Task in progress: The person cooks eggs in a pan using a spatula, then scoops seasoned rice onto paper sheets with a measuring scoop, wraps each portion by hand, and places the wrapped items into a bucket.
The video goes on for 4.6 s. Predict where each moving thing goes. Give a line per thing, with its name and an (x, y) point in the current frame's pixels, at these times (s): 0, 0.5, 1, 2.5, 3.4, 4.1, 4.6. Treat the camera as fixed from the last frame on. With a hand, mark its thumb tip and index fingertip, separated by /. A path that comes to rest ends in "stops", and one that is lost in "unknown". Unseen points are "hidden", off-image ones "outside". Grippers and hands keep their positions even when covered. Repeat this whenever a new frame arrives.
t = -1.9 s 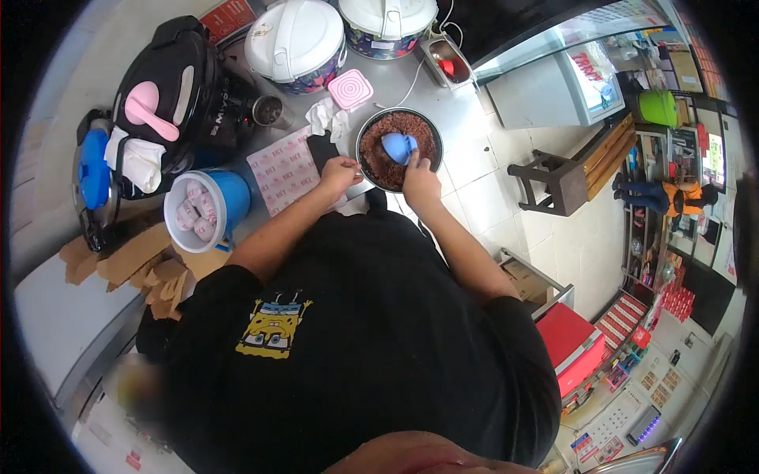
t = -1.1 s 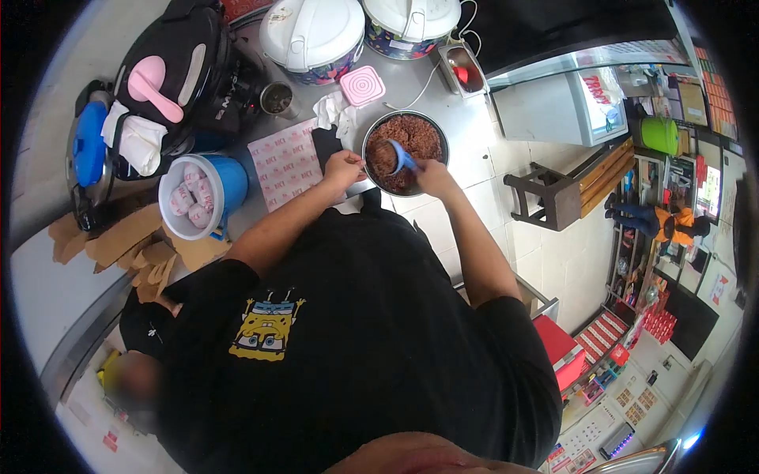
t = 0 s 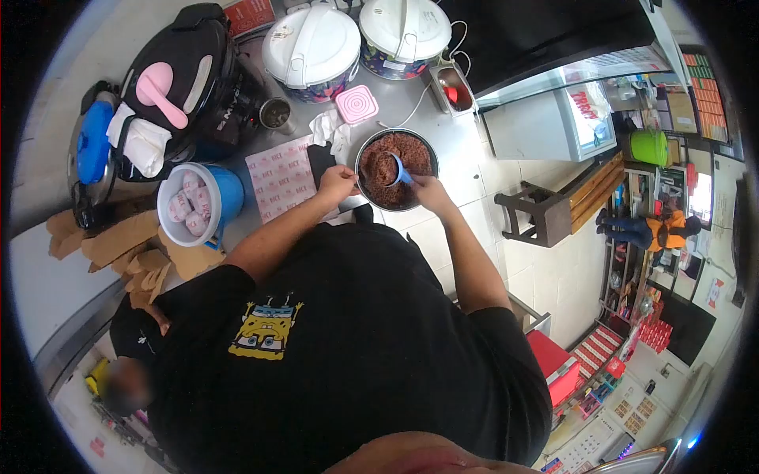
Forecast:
blue measuring scoop: (395, 171) (386, 174) (381, 173) (286, 184) (385, 191) stops
pink-printed paper rice wrapper: (282, 178) (282, 178) (282, 178) (286, 191) (277, 194) (274, 204) (270, 212)
left hand: (357, 177)/(356, 177) (356, 181)/(356, 179) (356, 179)/(355, 177) (285, 221)/(282, 224) (272, 214)/(273, 213) (261, 228)/(248, 206) (259, 242)/(262, 237)
right hand: (409, 186)/(406, 187) (400, 192)/(406, 177) (397, 184)/(394, 182) (308, 202)/(292, 184) (306, 211)/(300, 203) (305, 220)/(298, 218) (309, 217)/(305, 215)

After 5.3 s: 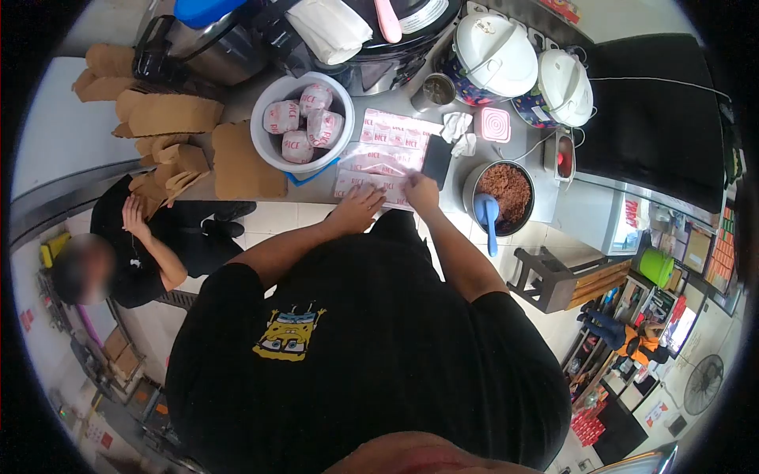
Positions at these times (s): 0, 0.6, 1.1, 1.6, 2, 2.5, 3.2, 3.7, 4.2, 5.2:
pink-printed paper rice wrapper: (377, 180) (376, 179) (370, 187) (372, 186) (373, 183) (376, 182) (379, 168) (377, 146) (298, 126) (319, 123)
left hand: (374, 219)/(384, 200) (380, 222)/(385, 191) (380, 213)/(385, 191) (354, 189)/(355, 183) (357, 183)/(357, 172) (365, 191)/(365, 177) (372, 184)/(368, 179) (352, 174)/(343, 136) (292, 156)/(260, 137) (318, 145)/(314, 114)
right hand: (406, 179)/(409, 177) (394, 155)/(393, 151) (396, 202)/(395, 198) (398, 192)/(397, 187) (398, 184)/(401, 176) (391, 185)/(397, 181) (390, 173)/(397, 157) (364, 144)/(374, 135) (292, 129)/(284, 104) (322, 149)/(319, 124)

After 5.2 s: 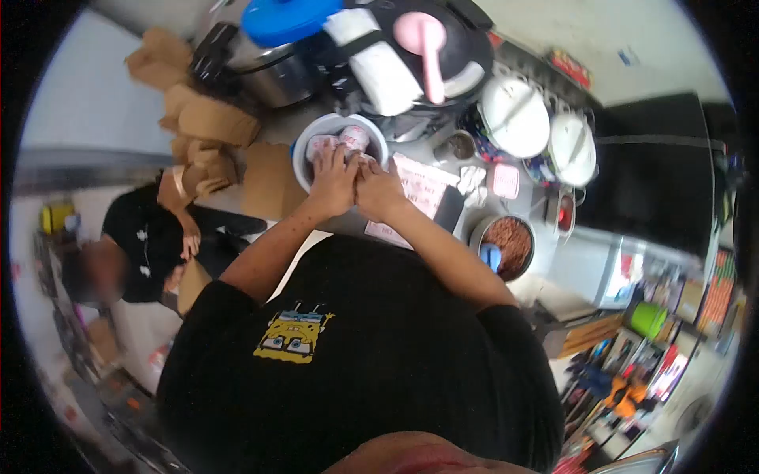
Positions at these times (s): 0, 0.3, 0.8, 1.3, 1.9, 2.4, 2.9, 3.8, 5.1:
blue measuring scoop: (490, 257) (490, 257) (496, 258) (504, 239) (484, 238) (506, 257) (505, 252) (498, 249) (491, 241)
pink-printed paper rice wrapper: (353, 161) (338, 158) (347, 157) (335, 178) stops
left hand: (354, 181)/(355, 153) (367, 174)/(369, 147) (403, 170)/(397, 151) (487, 239)/(487, 234) (485, 236)/(485, 233) (478, 237)/(476, 231) (478, 238)/(476, 235) stops
right hand: (358, 186)/(358, 163) (450, 210)/(467, 197) (504, 275)/(508, 268) (509, 258)/(518, 252) (492, 254)/(487, 254) (514, 275)/(510, 280) (514, 270)/(516, 268) (501, 272)/(514, 263) (507, 260)/(503, 266)

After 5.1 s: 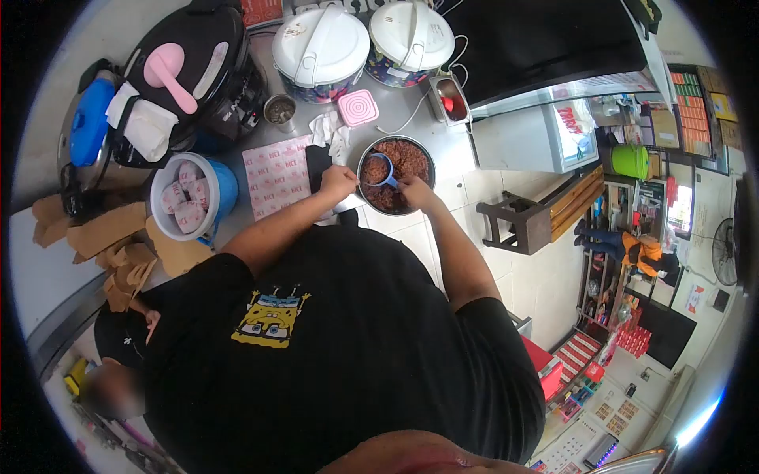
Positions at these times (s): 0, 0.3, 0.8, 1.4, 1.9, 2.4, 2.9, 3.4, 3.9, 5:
blue measuring scoop: (381, 172) (393, 174) (326, 170) (287, 187) (359, 162) (383, 192) stops
pink-printed paper rice wrapper: (279, 178) (279, 178) (279, 178) (279, 178) (279, 178) (281, 186) (279, 187) (274, 194) (273, 206) (266, 206)
left hand: (358, 182)/(355, 182) (353, 179)/(349, 181) (275, 218)/(261, 226) (278, 219)/(272, 227) (272, 215)/(268, 212) (265, 215)/(269, 216) (266, 212)/(273, 214) (264, 230)/(255, 208) (258, 247)/(261, 241) (274, 248)/(270, 222)
right hand: (400, 184)/(399, 192) (413, 190)/(409, 196) (353, 182)/(350, 178) (317, 199)/(294, 188) (372, 185)/(374, 162) (305, 203)/(302, 182) (300, 221)/(294, 206) (298, 229)/(291, 227) (310, 226)/(304, 222) (269, 189)/(263, 170)

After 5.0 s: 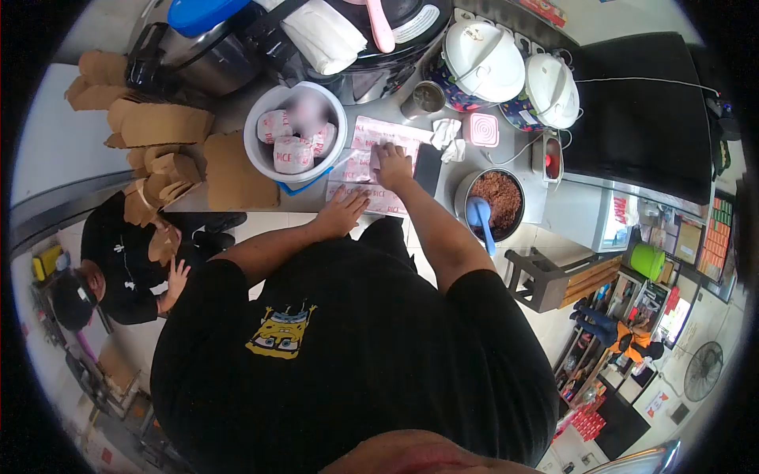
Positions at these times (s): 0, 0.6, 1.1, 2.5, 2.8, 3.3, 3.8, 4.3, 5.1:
pink-printed paper rice wrapper: (368, 181) (358, 194) (366, 198) (367, 187) (369, 183) (386, 171) (331, 136) (285, 123) (285, 120)
left hand: (356, 226)/(366, 199) (360, 227)/(367, 205) (341, 209)/(347, 197) (359, 186)/(354, 178) (371, 186)/(372, 175) (372, 186)/(375, 163) (324, 167)/(303, 128) (280, 146)/(269, 112) (304, 127)/(307, 108)
right hand: (376, 166)/(377, 144) (381, 196)/(379, 193) (387, 210)/(385, 203) (383, 180)/(388, 179) (373, 189)/(370, 179) (375, 169)/(378, 159) (337, 146)/(331, 118) (274, 136)/(278, 115) (482, 234)/(494, 226)

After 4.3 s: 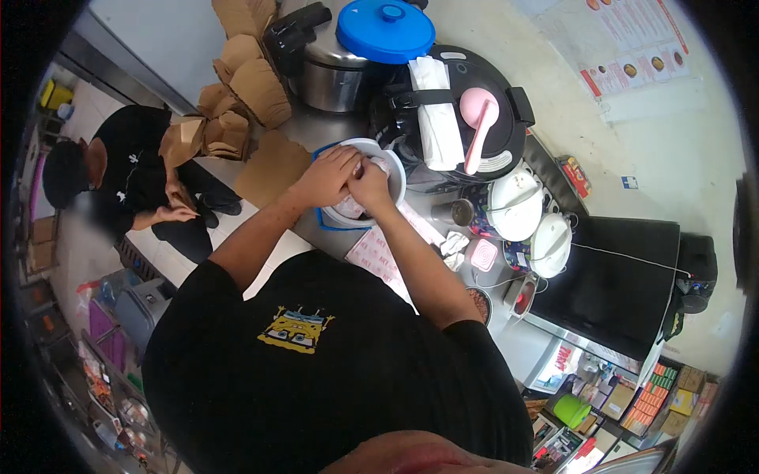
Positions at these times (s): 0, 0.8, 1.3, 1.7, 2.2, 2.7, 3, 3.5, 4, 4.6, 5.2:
blue measuring scoop: (452, 318) (452, 318) (477, 314) (457, 298) (457, 309) (451, 307) (455, 310) (467, 310) (449, 304) (468, 307) (455, 305)
left hand: (352, 189)/(362, 159) (378, 187)/(388, 174) (458, 295)/(460, 288) (457, 296)/(458, 293) (455, 292)/(455, 287) (445, 298)/(443, 298) stops
right hand: (348, 177)/(358, 161) (447, 334)/(459, 332) (475, 330)/(478, 331) (452, 314)/(455, 313) (462, 327)/(458, 325) (449, 323)/(446, 322) (459, 327)/(455, 324) (464, 330)/(474, 323) (447, 322)/(450, 320) (464, 328)/(476, 320) (453, 322)/(451, 321)

